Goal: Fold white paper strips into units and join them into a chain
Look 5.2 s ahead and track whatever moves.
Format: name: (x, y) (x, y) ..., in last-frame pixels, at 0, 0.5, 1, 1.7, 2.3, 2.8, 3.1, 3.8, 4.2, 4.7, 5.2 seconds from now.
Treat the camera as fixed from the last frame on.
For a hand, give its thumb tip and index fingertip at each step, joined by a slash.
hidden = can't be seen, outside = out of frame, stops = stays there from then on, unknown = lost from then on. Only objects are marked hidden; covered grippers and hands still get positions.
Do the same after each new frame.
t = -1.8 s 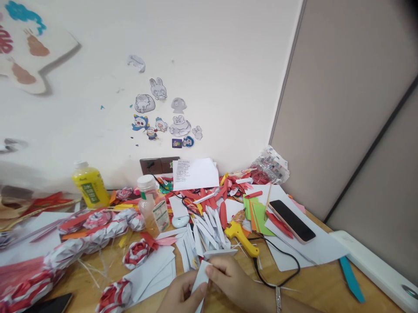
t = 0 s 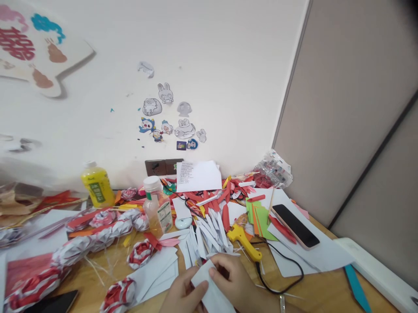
white paper strip: (212, 290) (212, 295) (211, 295) (212, 297) (217, 301) (216, 303) (217, 305) (219, 308) stops
left hand: (211, 278)/(211, 283) (205, 265)/(208, 280) (204, 265)/(211, 279) (209, 270)/(209, 290) (209, 269)/(210, 285) (209, 272)/(207, 284) stops
right hand: (211, 271)/(207, 276) (212, 276)/(198, 273) (212, 276)/(200, 268) (210, 275)/(203, 273) (211, 278)/(202, 271) (208, 278)/(209, 279) (211, 272)/(215, 282) (212, 277)/(215, 284) (212, 276)/(214, 286) (212, 279)/(215, 288) (212, 275)/(218, 286)

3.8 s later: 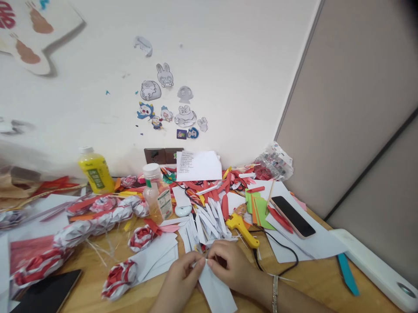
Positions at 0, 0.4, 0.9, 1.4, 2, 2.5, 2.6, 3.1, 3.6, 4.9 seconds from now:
white paper strip: (216, 289) (216, 290) (217, 291) (217, 290) (215, 284) (202, 236) (207, 241) (206, 242) (206, 242) (206, 238)
left hand: (207, 259)/(208, 272) (208, 258)/(208, 273) (210, 259)/(206, 270) (208, 258)/(204, 270) (206, 257)/(206, 269) (196, 247)/(195, 255) (199, 249)/(197, 259) (204, 252)/(200, 264) (204, 250)/(200, 265) (212, 255)/(208, 268)
right hand: (210, 261)/(213, 267) (211, 260)/(212, 269) (211, 262)/(213, 271) (210, 260)/(216, 269) (212, 255)/(213, 264) (208, 269)/(198, 264) (211, 262)/(201, 260) (211, 261)/(204, 261) (208, 266)/(205, 264) (210, 257)/(208, 257)

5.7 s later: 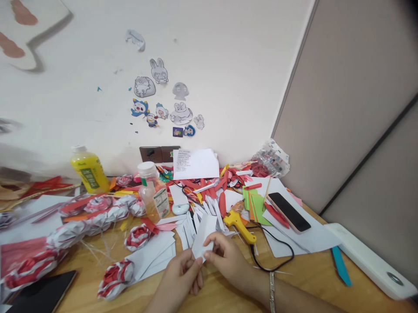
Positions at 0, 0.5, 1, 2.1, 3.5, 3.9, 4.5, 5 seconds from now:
white paper strip: (204, 237) (205, 237) (206, 242) (208, 273) (213, 276) (213, 277) (215, 282) (213, 275)
right hand: (207, 256)/(204, 249) (208, 255)/(204, 247) (210, 249)/(208, 236) (206, 256)/(205, 256) (208, 254)/(208, 261) stops

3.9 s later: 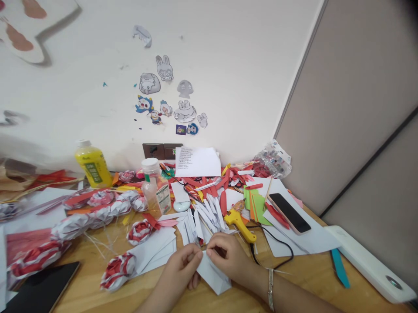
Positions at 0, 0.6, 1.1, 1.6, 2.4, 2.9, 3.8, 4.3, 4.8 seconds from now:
white paper strip: (213, 273) (215, 278) (213, 272) (205, 238) (204, 236) (203, 236) (196, 243) stops
left hand: (206, 250)/(203, 266) (208, 254)/(206, 269) (205, 250)/(202, 266) (197, 241)/(195, 250) (203, 244)/(199, 260) (207, 248)/(204, 262) (205, 257)/(204, 264) (210, 258)/(205, 264) (209, 258)/(206, 268)
right hand: (209, 251)/(208, 258) (207, 255)/(207, 259) (208, 249)/(209, 257) (210, 269)/(204, 271) (202, 266)/(198, 262) (207, 249)/(207, 253) (209, 252)/(208, 257) (206, 253)/(205, 254) (207, 254)/(205, 251)

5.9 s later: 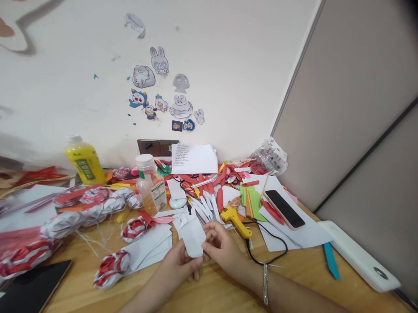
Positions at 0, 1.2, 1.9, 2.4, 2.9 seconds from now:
white paper strip: (193, 237) (189, 237) (200, 241) (199, 236) (197, 237)
left hand: (205, 260)/(202, 249) (202, 245)/(199, 253) (189, 233)/(188, 231) stops
right hand: (204, 246)/(203, 231) (198, 257)/(197, 232) (212, 247)/(198, 239) (208, 229)/(206, 228) (210, 230)/(206, 226)

